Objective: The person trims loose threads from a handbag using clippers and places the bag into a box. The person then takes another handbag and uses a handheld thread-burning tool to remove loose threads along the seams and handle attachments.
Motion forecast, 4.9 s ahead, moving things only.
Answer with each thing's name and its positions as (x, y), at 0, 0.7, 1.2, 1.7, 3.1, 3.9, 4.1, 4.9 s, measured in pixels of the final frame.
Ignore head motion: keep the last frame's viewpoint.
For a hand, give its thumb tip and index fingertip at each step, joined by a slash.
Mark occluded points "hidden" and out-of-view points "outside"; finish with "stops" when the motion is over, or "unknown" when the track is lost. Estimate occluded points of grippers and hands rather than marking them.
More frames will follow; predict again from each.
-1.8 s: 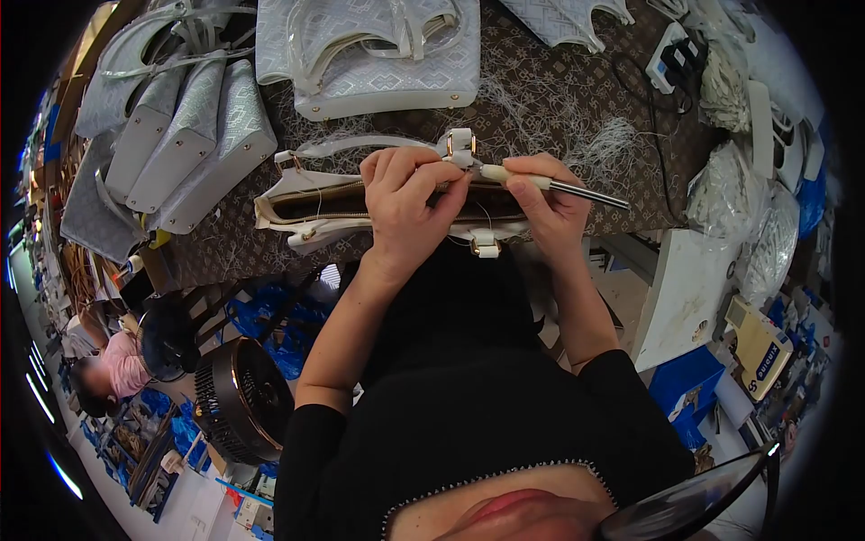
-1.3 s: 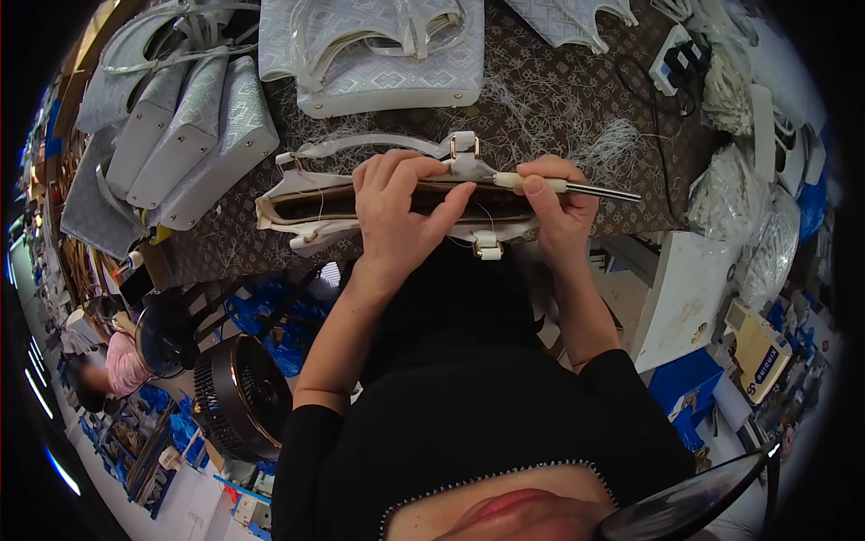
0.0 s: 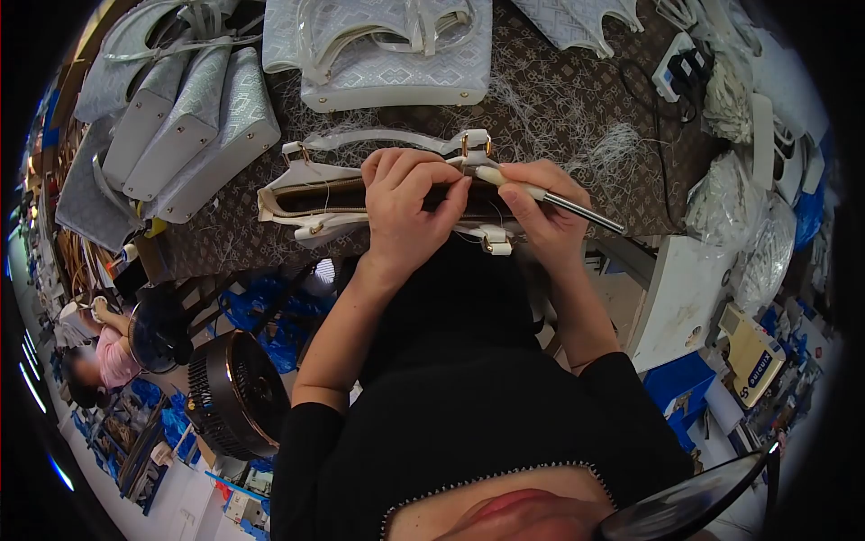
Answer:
white handbag with tan lining: (399, 199) (398, 197) (398, 197) (397, 196) (402, 181) (399, 199) (403, 203) (413, 195)
metal thread-burning pen with cream tip: (549, 197) (563, 197) (564, 198) (548, 203) (570, 168) (516, 127) (516, 127) (589, 148)
left hand: (460, 180)/(453, 179) (453, 186)/(442, 175) (445, 182)/(440, 180) (444, 181)/(442, 172) (434, 157)/(437, 140) (445, 184)/(438, 169) (452, 181)/(451, 162) (490, 173)/(487, 162)
right hand: (502, 189)/(503, 168) (517, 187)/(517, 176) (520, 186)/(519, 176) (501, 193)/(502, 180) (530, 151)/(528, 140) (488, 122)/(465, 108) (483, 127)/(463, 115) (597, 134)/(553, 128)

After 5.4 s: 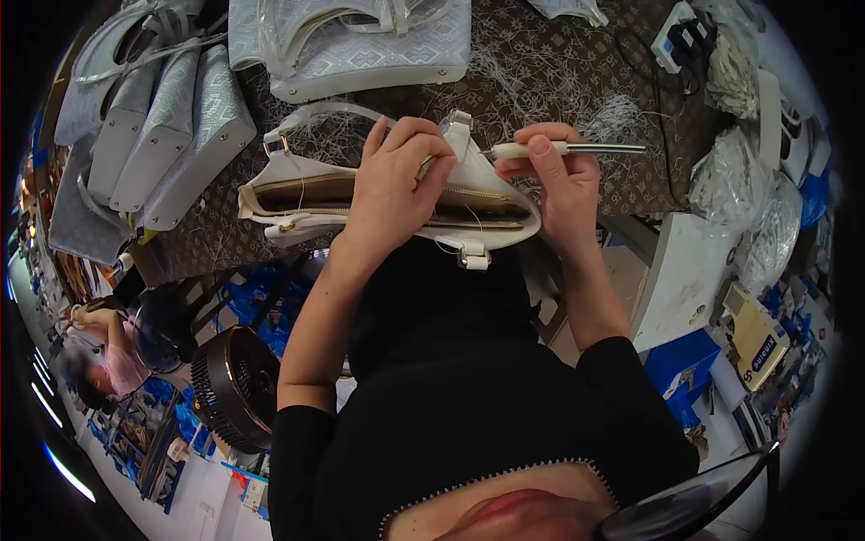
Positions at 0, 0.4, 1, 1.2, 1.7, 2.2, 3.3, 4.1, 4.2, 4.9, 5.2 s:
white handbag with tan lining: (389, 196) (387, 196) (375, 200) (373, 202) (373, 194) (367, 192) (368, 186) (365, 181) (366, 181) (363, 180) (364, 174)
metal thread-burning pen with cream tip: (568, 149) (561, 155) (535, 178) (541, 187) (546, 187) (551, 182) (537, 188) (513, 201) (512, 201) (517, 206) (510, 202)
left hand: (445, 159)/(446, 151) (453, 166)/(451, 157) (418, 186)/(436, 163) (408, 188)/(420, 165) (422, 190)/(423, 175) (413, 182)/(404, 161) (428, 180)/(425, 174) (423, 176)/(416, 175) (424, 175)/(417, 174) (422, 175)/(410, 177) (420, 171)/(406, 174)
right hand: (542, 135)/(520, 134) (527, 145)/(514, 144) (489, 173)/(482, 155) (501, 181)/(493, 160) (506, 185)/(500, 161) (515, 179)/(508, 155) (489, 173)/(488, 158) (462, 185)/(468, 161) (462, 185)/(468, 161) (477, 193)/(475, 168) (478, 190)/(475, 164)

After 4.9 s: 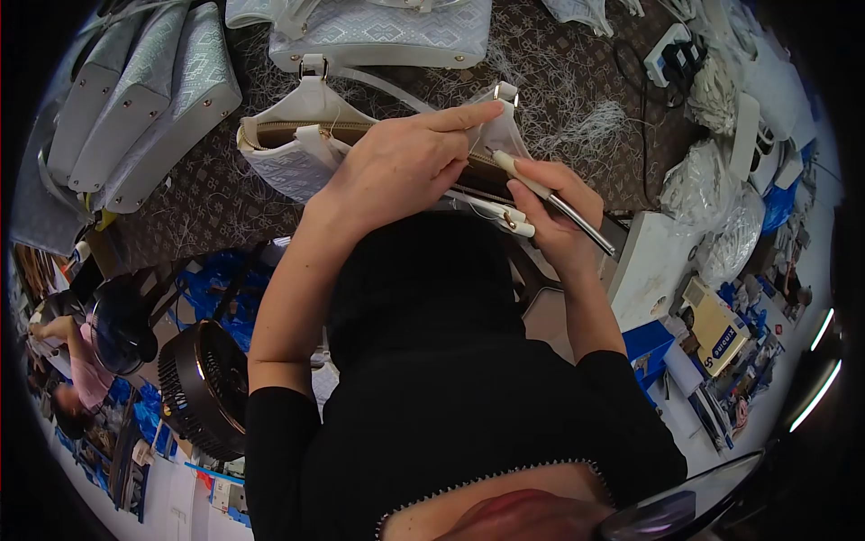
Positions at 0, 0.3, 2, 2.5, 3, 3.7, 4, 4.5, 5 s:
white handbag with tan lining: (391, 160) (391, 153) (391, 154) (391, 156) (399, 149) (404, 142) (367, 158) (268, 226) (278, 218)
metal thread-burning pen with cream tip: (553, 202) (543, 197) (535, 200) (540, 200) (595, 193) (530, 165) (523, 160) (435, 230) (438, 281)
left hand: (455, 160)/(442, 162) (453, 157)/(439, 158) (453, 156)/(438, 157) (454, 157)/(442, 159) (478, 141)/(484, 102) (461, 179)/(466, 144) (439, 287)/(415, 237) (288, 302)/(290, 289) (336, 310)/(332, 294)
right hand: (510, 185)/(518, 161) (509, 182)/(513, 156) (506, 180)/(506, 157) (510, 184)/(511, 162) (589, 183)/(585, 157) (496, 153)/(503, 135) (487, 146)/(493, 119) (412, 236)/(404, 202) (415, 285)/(407, 268)

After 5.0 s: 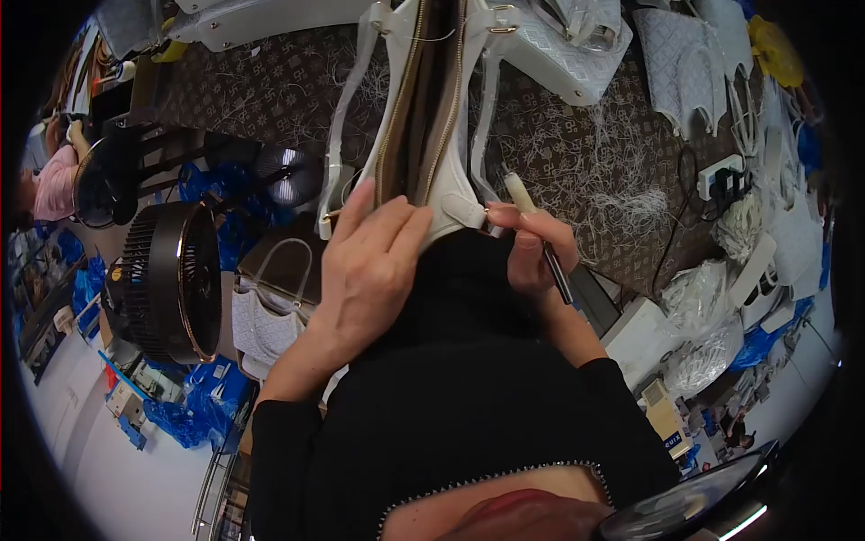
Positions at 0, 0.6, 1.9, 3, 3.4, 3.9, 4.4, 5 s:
white handbag with tan lining: (422, 108) (418, 104) (428, 105) (428, 109) (428, 110) (427, 110) (424, 109) (440, 101)
metal thread-burning pen with cream tip: (541, 237) (530, 223) (557, 204) (507, 153) (505, 156) (505, 157) (551, 143) (553, 202)
left hand: (412, 228)/(422, 208) (444, 224)/(433, 204) (450, 201)/(449, 197) (451, 206)/(449, 199) (452, 203)/(450, 198) (452, 201)/(449, 199) (433, 231)/(429, 226) outside
right hand: (514, 234)/(520, 213) (536, 267)/(487, 174) (499, 200)/(497, 169) (453, 168)/(472, 169) (453, 170)/(470, 168) (455, 172)/(472, 169) (492, 143)/(492, 155) (548, 179)/(511, 162)

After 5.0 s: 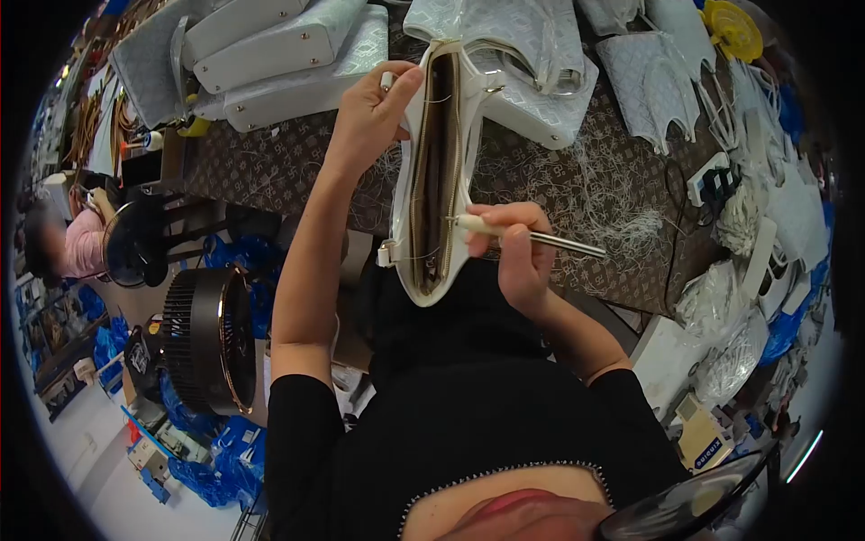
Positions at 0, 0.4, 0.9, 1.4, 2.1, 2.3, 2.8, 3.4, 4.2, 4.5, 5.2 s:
white handbag with tan lining: (435, 173) (476, 169) (494, 220) (487, 241) (509, 240) (508, 244) (509, 246) (510, 245) (507, 244) stops
metal thread-burning pen with cream tip: (530, 237) (630, 171) (611, 169) (587, 240) (535, 222) (536, 227) (525, 259) (518, 259) (514, 255) stops
left hand: (425, 78)/(422, 77) (404, 151)/(402, 138) (443, 195)/(428, 158) (451, 206)/(459, 229) (433, 236)/(443, 217) (433, 237)/(437, 219) (436, 232)/(437, 230) (434, 230)/(437, 232) unknown
right hand: (522, 220)/(494, 212) (636, 161)/(608, 156) (607, 158)/(576, 165) (600, 223)/(529, 226) (548, 212)/(507, 188) (545, 219)/(504, 196) (487, 253)/(488, 233) (478, 251)/(483, 233) (474, 247)/(480, 231) (476, 247)/(479, 231) (471, 255)/(471, 235)

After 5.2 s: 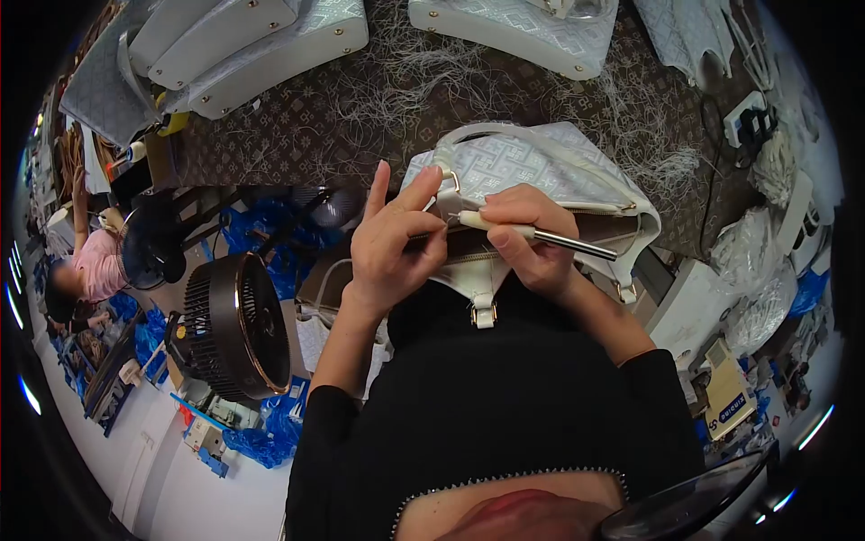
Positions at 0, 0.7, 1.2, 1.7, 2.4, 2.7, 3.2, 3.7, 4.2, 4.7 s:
white handbag with tan lining: (526, 216) (521, 214) (521, 215) (520, 217) (520, 217) (520, 216) (506, 229) (471, 177) (471, 168) (448, 164)
metal thread-burning pen with cream tip: (535, 234) (528, 233) (528, 232) (528, 233) (527, 232) (532, 231) (563, 209) (700, 211) (634, 167) (643, 170)
right hand: (487, 236)/(485, 212) (477, 235)/(478, 211) (478, 231)/(478, 209) (479, 232)/(479, 209) (477, 232)/(477, 208) (488, 233)/(485, 211) (539, 196)/(521, 170) (664, 181)/(666, 142) (605, 131)/(601, 105) (627, 138)/(617, 108)

